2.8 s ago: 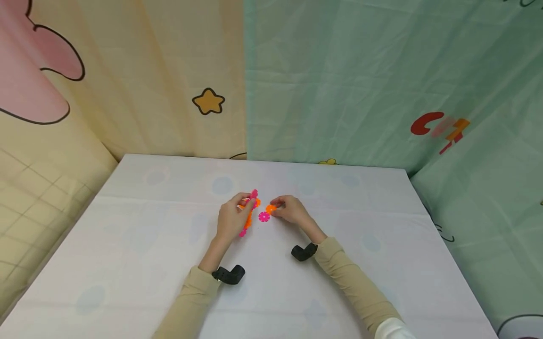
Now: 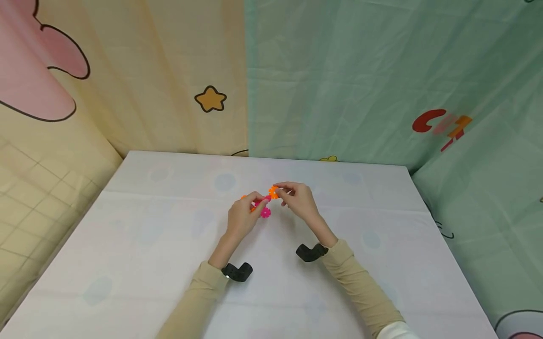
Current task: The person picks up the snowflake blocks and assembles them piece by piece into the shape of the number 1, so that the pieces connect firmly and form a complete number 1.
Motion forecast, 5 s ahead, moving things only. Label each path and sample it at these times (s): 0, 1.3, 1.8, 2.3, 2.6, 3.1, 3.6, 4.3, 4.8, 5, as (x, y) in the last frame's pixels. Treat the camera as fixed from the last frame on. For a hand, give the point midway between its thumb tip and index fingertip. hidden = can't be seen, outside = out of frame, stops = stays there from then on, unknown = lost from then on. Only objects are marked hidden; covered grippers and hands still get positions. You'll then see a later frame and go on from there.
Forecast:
pink and orange snowflake block chain: (257, 204) (261, 206) (261, 202) (261, 202) (262, 203) (252, 201) (245, 200) stops
orange snowflake block: (274, 192) (276, 196) (278, 192) (275, 194) (273, 196) (264, 192) (257, 192) (251, 193) stops
left hand: (265, 202) (269, 204) (271, 199) (269, 198) (268, 200) (259, 198) (252, 197) (248, 196) (249, 199) (250, 200)
right hand: (273, 189) (276, 193) (278, 189) (275, 189) (273, 191) (271, 194) (268, 204) (263, 212) stops

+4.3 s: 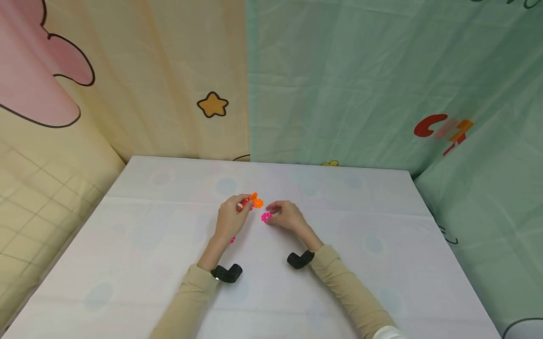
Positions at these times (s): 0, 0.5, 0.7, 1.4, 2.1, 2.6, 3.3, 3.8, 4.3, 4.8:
pink and orange snowflake block chain: (244, 204) (244, 205) (245, 207) (249, 210) (256, 210) (257, 211) (260, 210) (263, 209) (258, 206) (258, 208)
orange snowflake block: (253, 197) (253, 199) (254, 201) (257, 204) (265, 206) (267, 206) (268, 205) (270, 204) (267, 202) (265, 202)
pink snowflake block: (266, 218) (268, 216) (269, 214) (276, 204) stops
left hand: (250, 200) (250, 204) (252, 204) (257, 207) (262, 211) (263, 211) (266, 210) (268, 208) (266, 205) (267, 203)
right hand: (264, 216) (265, 217) (267, 216) (274, 203) (274, 197) stops

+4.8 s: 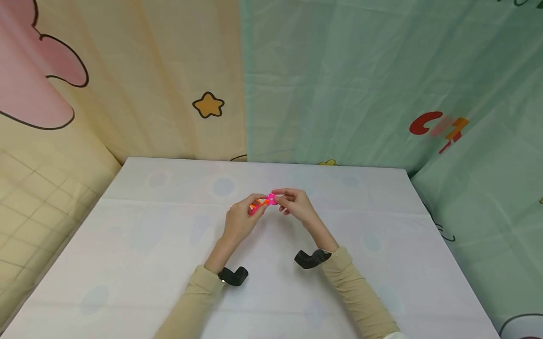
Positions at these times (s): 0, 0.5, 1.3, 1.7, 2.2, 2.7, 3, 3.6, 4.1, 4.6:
pink and orange snowflake block chain: (255, 208) (254, 211) (245, 210) (235, 208) (233, 207) (233, 206) (231, 206) (233, 206) (238, 208) (241, 208)
orange snowflake block: (262, 202) (259, 204) (250, 204) (240, 201) (238, 200) (237, 202) (235, 201) (236, 203) (242, 204) (244, 204)
pink snowflake block: (271, 200) (269, 200) (260, 200) (248, 197) (246, 195) (246, 197) (244, 196) (245, 197) (251, 200) (253, 198)
orange snowflake block: (256, 202) (256, 202) (256, 202) (256, 202) (256, 202) (255, 203) (255, 203) (259, 203) (265, 199) (265, 192)
left hand: (264, 203) (263, 207) (252, 204) (242, 201) (241, 200) (241, 200) (239, 200) (240, 201) (247, 202) (250, 202)
right hand: (272, 195) (270, 197) (267, 194) (263, 195) (257, 199) (254, 202) (254, 204) (258, 203) (264, 197) (263, 189)

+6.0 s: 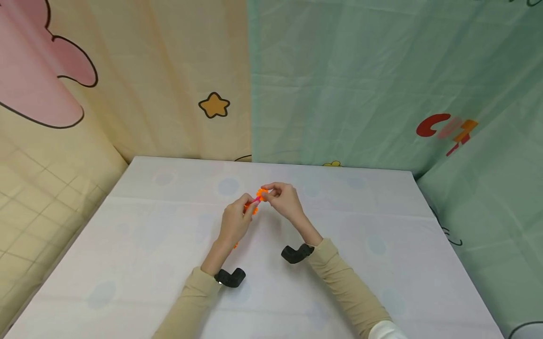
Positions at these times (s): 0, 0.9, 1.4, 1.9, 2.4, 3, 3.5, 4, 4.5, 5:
pink and orange snowflake block chain: (247, 209) (246, 211) (244, 211) (236, 217) (228, 225) (223, 225) (224, 225) (226, 224) (234, 207) (241, 204)
pink snowflake block: (256, 201) (253, 204) (251, 204) (246, 202) (237, 198) (230, 196) (230, 196) (233, 196) (238, 197) (246, 199)
orange snowflake block: (261, 195) (259, 198) (257, 198) (252, 196) (244, 192) (236, 190) (237, 188) (240, 188) (245, 190) (253, 192)
orange snowflake block: (249, 205) (249, 205) (249, 205) (249, 205) (249, 205) (249, 205) (248, 204) (249, 203) (259, 199) (268, 195)
left hand: (255, 205) (254, 202) (252, 203) (247, 203) (239, 199) (232, 196) (233, 195) (235, 194) (240, 195) (247, 194)
right hand: (259, 192) (260, 195) (258, 193) (259, 192) (254, 192) (249, 198) (245, 203) (247, 203) (258, 199) (267, 194)

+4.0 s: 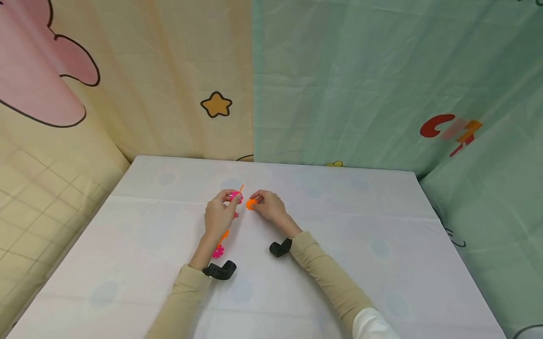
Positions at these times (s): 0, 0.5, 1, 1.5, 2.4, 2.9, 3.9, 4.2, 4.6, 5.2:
pink and orange snowflake block chain: (228, 224) (236, 207) (243, 204) (247, 205) (252, 209) (256, 210) (263, 209) (264, 208) (263, 219) (273, 215)
pink snowflake block: (235, 196) (240, 197) (248, 199) (253, 201) (259, 203) (262, 204) (267, 206) (268, 204) (272, 197) (277, 192)
orange snowflake block: (242, 188) (247, 190) (255, 192) (260, 194) (265, 197) (267, 196) (272, 197) (273, 195) (277, 188) (280, 185)
orange snowflake block: (251, 203) (261, 200) (270, 195) (275, 190) (273, 188) (272, 190) (276, 191) (276, 189) (280, 182) (283, 179)
left hand: (237, 194) (243, 195) (249, 195) (255, 197) (261, 201) (263, 201) (267, 201) (268, 200) (271, 196) (273, 201)
right hand: (249, 204) (260, 199) (269, 194) (275, 188) (272, 186) (271, 187) (274, 191) (276, 189) (280, 180) (283, 175)

